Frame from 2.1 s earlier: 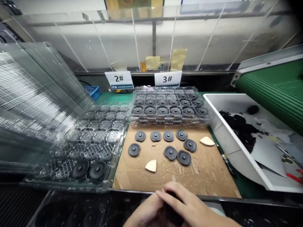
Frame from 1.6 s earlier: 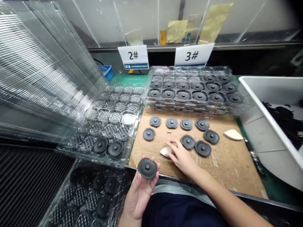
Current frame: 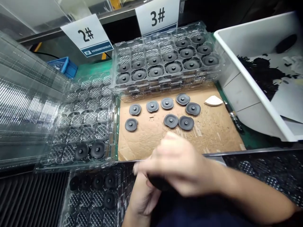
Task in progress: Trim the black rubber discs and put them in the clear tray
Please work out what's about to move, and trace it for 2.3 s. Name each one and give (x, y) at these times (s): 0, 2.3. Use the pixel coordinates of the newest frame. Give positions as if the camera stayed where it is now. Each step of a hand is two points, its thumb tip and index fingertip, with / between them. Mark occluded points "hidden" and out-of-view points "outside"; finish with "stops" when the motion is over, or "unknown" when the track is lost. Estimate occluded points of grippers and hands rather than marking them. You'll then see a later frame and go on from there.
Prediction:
left hand: (161, 172)/(160, 152) (157, 170)/(169, 160)
right hand: (156, 169)/(139, 169) (169, 180)/(157, 185)

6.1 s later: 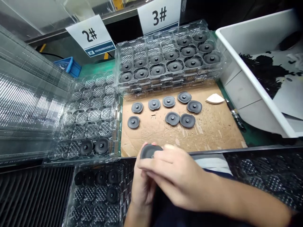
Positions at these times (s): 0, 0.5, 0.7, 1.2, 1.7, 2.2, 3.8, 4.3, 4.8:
black rubber disc: (151, 156) (157, 163) (154, 165) (146, 170) (146, 158) (161, 175) hidden hidden hidden
cream wedge-shaped sponge: hidden (170, 159) (140, 172) (154, 132) stops
left hand: (145, 168)/(147, 146) (150, 174)/(153, 147) unknown
right hand: (151, 170)/(138, 168) (171, 160)/(159, 159) (155, 167)/(141, 172) (153, 132)/(147, 130) (165, 143)/(158, 142) (169, 178)/(164, 172) outside (297, 168)/(292, 159) outside/(283, 89)

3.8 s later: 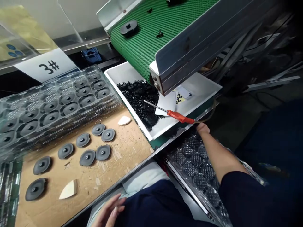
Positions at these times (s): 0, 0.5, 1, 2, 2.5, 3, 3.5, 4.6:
black rubber disc: (129, 28) (129, 28) (129, 28) (100, 137) outside outside outside hidden
cream wedge-shaped sponge: (69, 190) (69, 190) (69, 190) (69, 190) (69, 190) (69, 196) outside hidden
right hand: (195, 122)/(198, 122) (179, 159)/(175, 153) (145, 115)/(144, 111) (39, 159)/(12, 163) outside/(16, 224) (46, 211)/(54, 192) outside outside

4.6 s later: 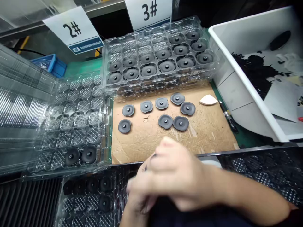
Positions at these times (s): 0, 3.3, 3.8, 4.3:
black rubber disc: hidden (144, 169) (148, 178) (151, 186)
cream wedge-shaped sponge: hidden (145, 185) (161, 162) hidden
left hand: (158, 174)/(157, 155) (141, 175)/(139, 151) unknown
right hand: (153, 172)/(138, 173) (150, 188)/(136, 183) (167, 172)/(153, 166) (146, 166)/(131, 166)

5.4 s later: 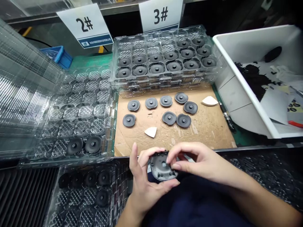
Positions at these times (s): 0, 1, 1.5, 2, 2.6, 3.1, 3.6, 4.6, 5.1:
black rubber disc: (163, 166) (151, 167) (58, 147) stops
black rubber disc: hidden hidden hidden hidden (259, 64) (242, 59) (185, 144) (144, 156) (155, 154)
cream wedge-shaped sponge: (151, 132) (151, 132) (151, 132) (151, 132) (151, 132) (151, 132) (151, 132) (136, 147) (154, 173)
left hand: (174, 178)/(136, 144) (146, 161)/(144, 172) (45, 149)/(46, 153) (125, 144)/(122, 134) (141, 134)/(135, 125) (148, 133)/(145, 126) (184, 149)/(177, 137) (140, 156)/(143, 140) unknown
right hand: (173, 166)/(169, 163) (180, 143)/(175, 144) (175, 143)/(169, 146) (249, 107)/(240, 94) (238, 60)/(250, 52) (229, 69)/(234, 51) (180, 153)/(175, 134) (140, 155)/(130, 153) (174, 176)/(153, 187)

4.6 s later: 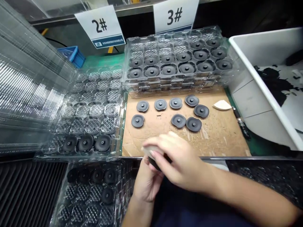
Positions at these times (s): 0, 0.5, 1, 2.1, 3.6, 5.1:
black rubber disc: (157, 160) (168, 160) (181, 159) hidden hidden (189, 168)
cream wedge-shaped sponge: (151, 151) (176, 181) (185, 139) (183, 156) hidden (173, 145)
right hand: (156, 160)/(146, 157) (201, 188)/(175, 196) (187, 137)/(179, 133) (203, 152)/(183, 157) (184, 155)/(167, 156) (186, 144)/(172, 146)

